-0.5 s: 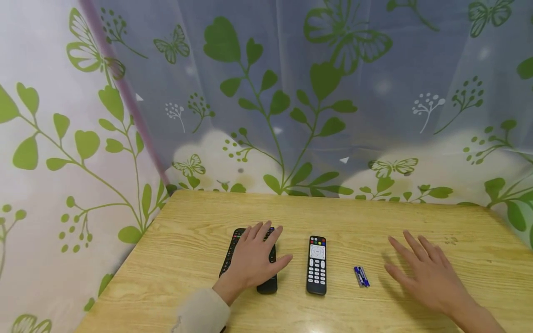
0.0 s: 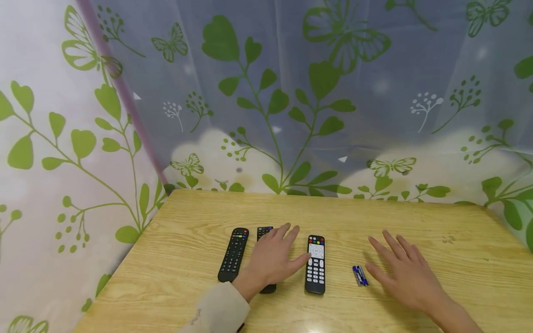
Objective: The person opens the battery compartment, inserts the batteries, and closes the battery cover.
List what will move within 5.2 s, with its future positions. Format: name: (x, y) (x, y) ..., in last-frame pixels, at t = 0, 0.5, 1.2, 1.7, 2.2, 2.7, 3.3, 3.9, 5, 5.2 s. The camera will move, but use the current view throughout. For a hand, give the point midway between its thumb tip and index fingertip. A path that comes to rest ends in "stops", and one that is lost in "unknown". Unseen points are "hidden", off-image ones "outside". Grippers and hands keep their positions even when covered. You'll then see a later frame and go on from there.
black remote with white buttons: (316, 265) (316, 265) (316, 265) (316, 265) (313, 267) (304, 257) (296, 242) (305, 238) (307, 241) (307, 242)
black battery cover: hidden hidden hidden hidden hidden hidden (301, 263) (309, 260) stops
left hand: (302, 236) (310, 237) (316, 243) (316, 250) (314, 249) (310, 241) (300, 219) (310, 216) (312, 220) (312, 223)
right hand: (363, 246) (350, 247) (342, 249) (339, 251) unknown

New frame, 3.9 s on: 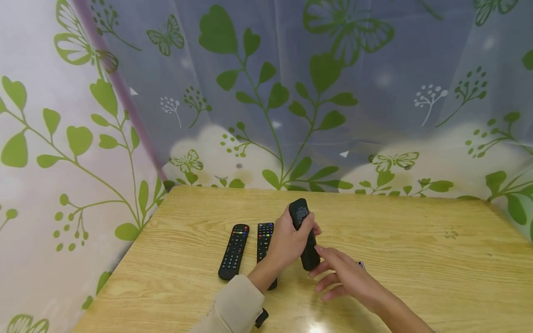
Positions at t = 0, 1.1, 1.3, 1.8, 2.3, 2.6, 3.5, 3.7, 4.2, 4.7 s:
black remote with white buttons: (306, 235) (308, 239) (308, 239) (309, 245) (304, 240) (302, 241) (303, 244) (303, 244) (298, 243) (298, 243)
black battery cover: (311, 257) (313, 259) (313, 259) (311, 264) (310, 261) (309, 262) (311, 263) (311, 263) (323, 252) (337, 263)
left hand: (311, 212) (313, 217) (314, 219) (315, 225) (308, 219) (307, 218) (307, 221) (307, 221) (301, 219) (301, 219)
right hand: (314, 245) (311, 246) (311, 248) (307, 253) (308, 245) (311, 242) (310, 247) (310, 247) (320, 241) (330, 249)

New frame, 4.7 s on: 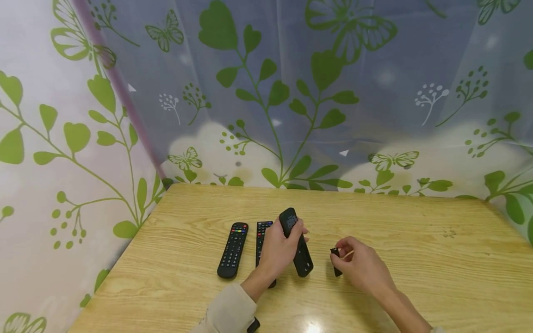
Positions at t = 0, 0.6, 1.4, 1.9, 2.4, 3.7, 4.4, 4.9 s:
blue and silver battery: hidden hidden hidden hidden (375, 269) (374, 263) (341, 260) (307, 259)
right hand: (330, 248) (329, 254) (332, 256) (348, 241) (368, 249) (365, 260) (333, 253) (305, 253)

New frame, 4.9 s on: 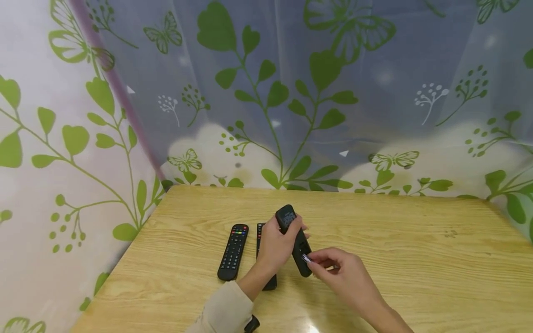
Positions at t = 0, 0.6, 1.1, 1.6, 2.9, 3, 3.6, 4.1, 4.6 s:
blue and silver battery: (359, 270) (359, 270) (359, 270) (359, 270) (359, 270) (359, 270) (359, 270) (361, 267) (348, 256)
right hand: (305, 254) (304, 260) (304, 262) (308, 255) (309, 258) (316, 254) (353, 251) (352, 262) (340, 248)

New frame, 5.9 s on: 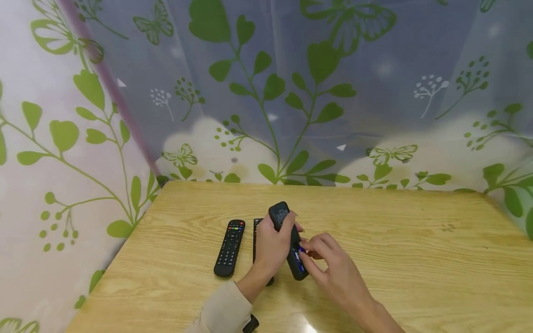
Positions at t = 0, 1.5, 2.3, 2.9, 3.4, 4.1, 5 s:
black battery cover: (337, 262) (337, 262) (337, 262) (337, 262) (337, 262) (338, 263) (337, 251)
right hand: (300, 250) (294, 245) (296, 248) (308, 244) (334, 245) (329, 252) (332, 239)

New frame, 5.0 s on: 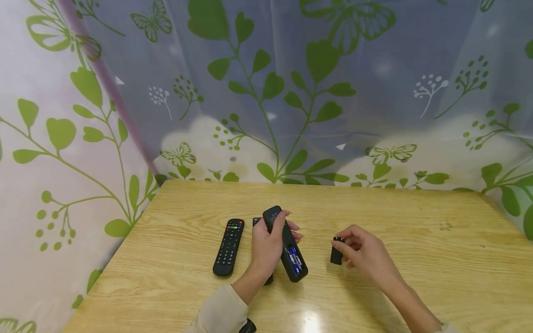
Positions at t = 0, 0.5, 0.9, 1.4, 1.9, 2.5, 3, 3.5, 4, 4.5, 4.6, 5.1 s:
black remote with white buttons: (286, 243) (288, 243) (289, 245) (289, 244) (290, 247) (292, 250) (293, 251) (292, 247) (292, 245) (294, 243) (295, 244) (298, 243)
black battery cover: (337, 251) (321, 249) (311, 256) (303, 261) (302, 267) (301, 271) (301, 274) (303, 269) (302, 266) (303, 264) (304, 265) (308, 265)
left hand: (286, 209) (287, 210) (289, 210) (289, 210) (292, 213) (295, 215) (296, 216) (291, 214) (292, 212) (294, 212) (296, 211) (300, 211)
right hand: (331, 238) (318, 236) (308, 242) (302, 246) (298, 252) (297, 254) (296, 254) (296, 246) (298, 247) (299, 247) (300, 247) (304, 248)

